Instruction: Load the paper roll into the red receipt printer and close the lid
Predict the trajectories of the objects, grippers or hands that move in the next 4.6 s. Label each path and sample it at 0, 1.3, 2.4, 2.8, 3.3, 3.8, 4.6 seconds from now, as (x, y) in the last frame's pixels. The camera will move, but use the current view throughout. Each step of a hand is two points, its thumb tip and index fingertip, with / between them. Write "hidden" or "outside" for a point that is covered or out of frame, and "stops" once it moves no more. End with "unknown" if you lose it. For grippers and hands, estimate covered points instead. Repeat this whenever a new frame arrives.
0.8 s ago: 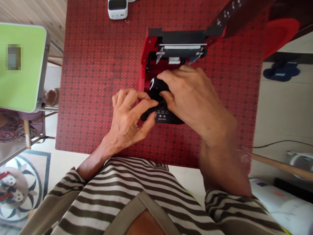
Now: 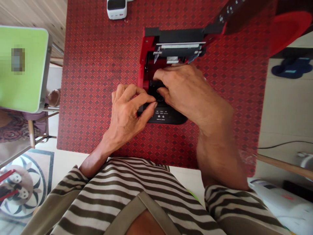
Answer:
black lid of red receipt printer: (177, 39) (177, 39) (166, 75) stops
left hand: (151, 100)/(153, 103) (154, 109)/(165, 112) (162, 112)/(166, 107) (145, 95)/(137, 69) (140, 101)/(138, 87) (143, 108)/(141, 89) (140, 104)/(140, 90)
right hand: (158, 84)/(150, 89) (183, 102)/(182, 76) (176, 110)/(162, 96) (175, 112)/(162, 98) (178, 124)/(200, 93) (168, 128)/(186, 104) (172, 128)/(182, 105)

